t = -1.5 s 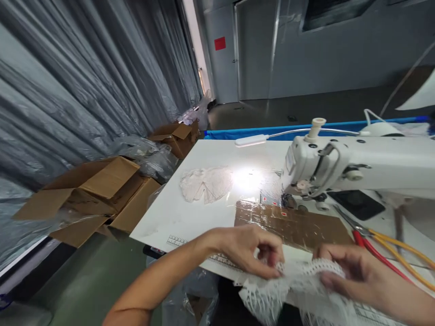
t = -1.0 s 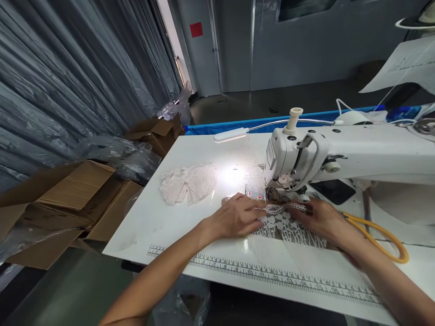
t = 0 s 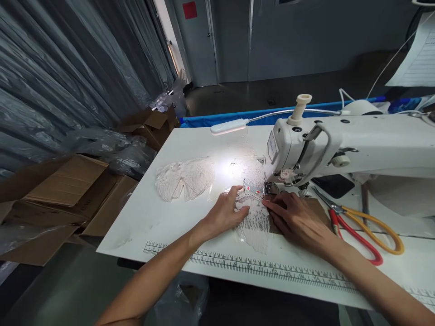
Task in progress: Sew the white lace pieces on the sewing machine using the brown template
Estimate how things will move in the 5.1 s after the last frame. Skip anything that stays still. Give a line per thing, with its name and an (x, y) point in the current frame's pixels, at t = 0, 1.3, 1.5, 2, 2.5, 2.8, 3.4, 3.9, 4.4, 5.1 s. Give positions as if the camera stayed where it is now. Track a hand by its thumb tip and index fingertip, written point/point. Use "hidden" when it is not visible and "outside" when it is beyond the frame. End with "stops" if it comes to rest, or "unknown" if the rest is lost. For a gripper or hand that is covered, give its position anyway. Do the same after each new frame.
left hand: (251, 208)/(245, 190) (249, 205)/(239, 188) (249, 204)/(239, 187) (243, 202)/(237, 185) (243, 205)/(238, 186) (247, 202)/(248, 192) (263, 215)/(263, 200) (264, 209)/(265, 194) stops
right hand: (274, 216)/(263, 204) (279, 226)/(262, 219) (278, 225)/(262, 220) (278, 225)/(262, 220) (278, 225)/(262, 219) (278, 224)/(262, 218) (277, 223)/(261, 215) (279, 215)/(264, 205) stops

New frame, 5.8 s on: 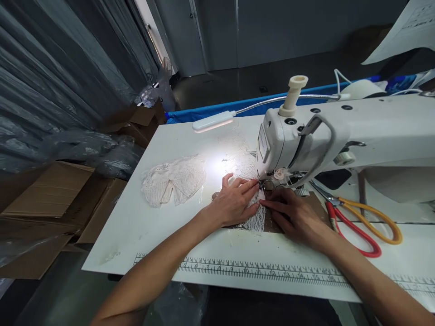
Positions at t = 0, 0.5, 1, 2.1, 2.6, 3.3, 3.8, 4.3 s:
white lace piece: (254, 211) (253, 205) (248, 196) (255, 199) (256, 200) (253, 195) stops
left hand: (260, 206)/(262, 190) (260, 197)/(259, 186) (250, 171)/(251, 168) (261, 212)/(254, 214) (257, 208)/(260, 207) (258, 215)/(256, 216) (257, 217)/(257, 219) (257, 223)/(256, 223)
right hand: (274, 213)/(259, 202) (274, 205)/(260, 195) (281, 209)/(268, 192) (268, 220)/(264, 217) (272, 216)/(261, 207) (278, 208)/(264, 197) (276, 206)/(263, 196) (274, 211)/(261, 200)

